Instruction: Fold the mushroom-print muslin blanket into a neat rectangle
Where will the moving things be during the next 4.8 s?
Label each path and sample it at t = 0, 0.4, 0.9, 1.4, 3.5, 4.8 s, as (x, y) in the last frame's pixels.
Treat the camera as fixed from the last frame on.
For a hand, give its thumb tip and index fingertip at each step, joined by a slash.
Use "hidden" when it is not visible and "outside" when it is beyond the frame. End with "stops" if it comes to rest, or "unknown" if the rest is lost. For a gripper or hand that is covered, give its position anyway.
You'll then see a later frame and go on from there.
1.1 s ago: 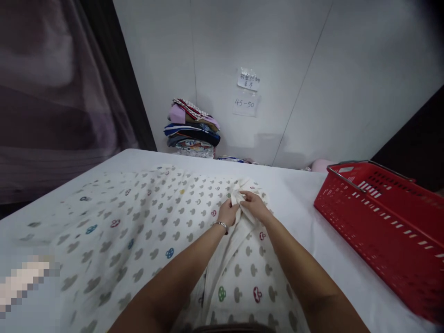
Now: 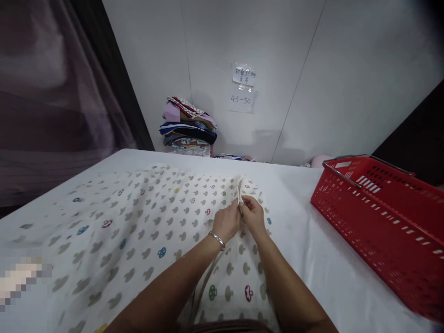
mushroom-print muslin blanket: (166, 242) (168, 242) (168, 242) (169, 244) (192, 219) (191, 230)
red plastic basket: (385, 222) (385, 222) (385, 222) (385, 222) (385, 222) (406, 221)
left hand: (238, 209)/(239, 202) (242, 212)/(240, 198) (243, 214)/(241, 195) (248, 214)/(243, 194) (288, 268)/(298, 257) (266, 276)/(273, 264)
right hand: (241, 203)/(239, 199) (244, 202)/(242, 196) (246, 203)/(243, 193) (246, 199)/(246, 192) (292, 179)/(290, 175) (366, 242)/(363, 231)

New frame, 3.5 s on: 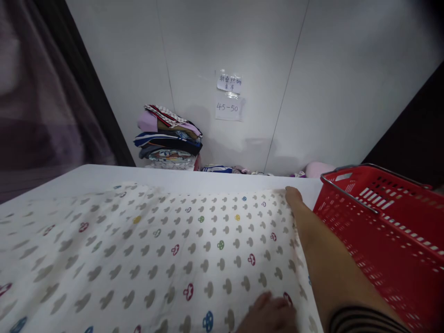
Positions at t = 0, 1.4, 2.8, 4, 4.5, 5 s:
mushroom-print muslin blanket: (160, 259) (142, 290) (144, 284) (152, 288) (156, 289) (172, 264)
red plastic basket: (388, 236) (441, 253) outside stops
left hand: outside/(303, 318) outside outside outside outside (215, 323)/(221, 321)
right hand: (287, 193)/(284, 189) (395, 289)/(385, 269) (376, 322)/(372, 308) outside (347, 287)/(355, 295) (315, 234)/(314, 235)

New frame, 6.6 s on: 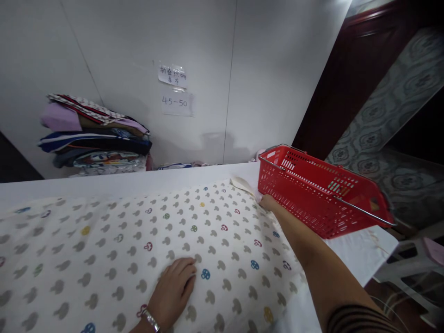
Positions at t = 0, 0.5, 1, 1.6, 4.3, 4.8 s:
mushroom-print muslin blanket: (142, 254) (141, 256) (144, 256) (144, 255) (141, 247) (123, 274)
left hand: (193, 276)/(196, 274) (193, 275)/(196, 275) (193, 275)/(196, 275) (188, 275)/(192, 272) (177, 277)/(186, 270) outside/(229, 317)

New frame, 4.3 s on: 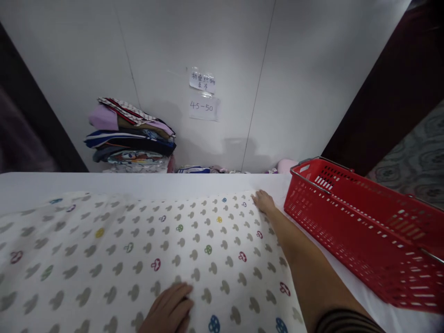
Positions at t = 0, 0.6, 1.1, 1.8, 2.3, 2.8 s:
mushroom-print muslin blanket: (149, 261) (124, 296) (157, 302) (154, 297) (156, 288) (161, 284)
left hand: (181, 313)/(192, 304) outside outside outside outside outside
right hand: (254, 197)/(255, 194) (308, 269)/(304, 252) (368, 310)/(367, 321) (367, 312)/(368, 309) (349, 294)/(338, 280) (310, 253)/(309, 252)

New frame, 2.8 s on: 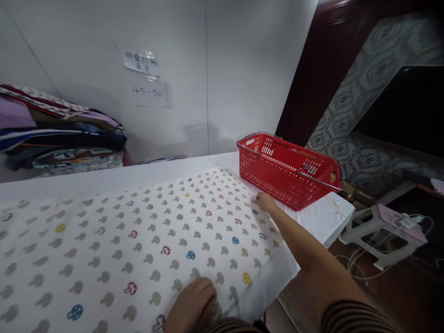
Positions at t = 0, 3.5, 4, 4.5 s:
mushroom-print muslin blanket: (139, 248) (144, 264) (144, 263) (128, 266)
left hand: (209, 296)/(213, 304) outside unknown

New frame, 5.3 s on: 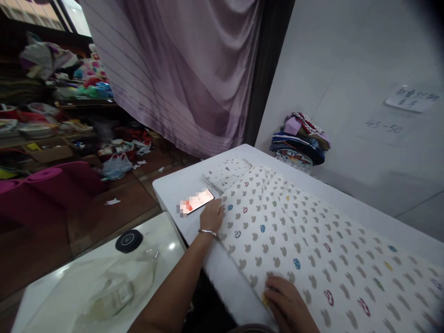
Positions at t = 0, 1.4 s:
mushroom-print muslin blanket: (312, 245) (297, 240)
left hand: (221, 207)/(222, 202) (200, 206)/(192, 193)

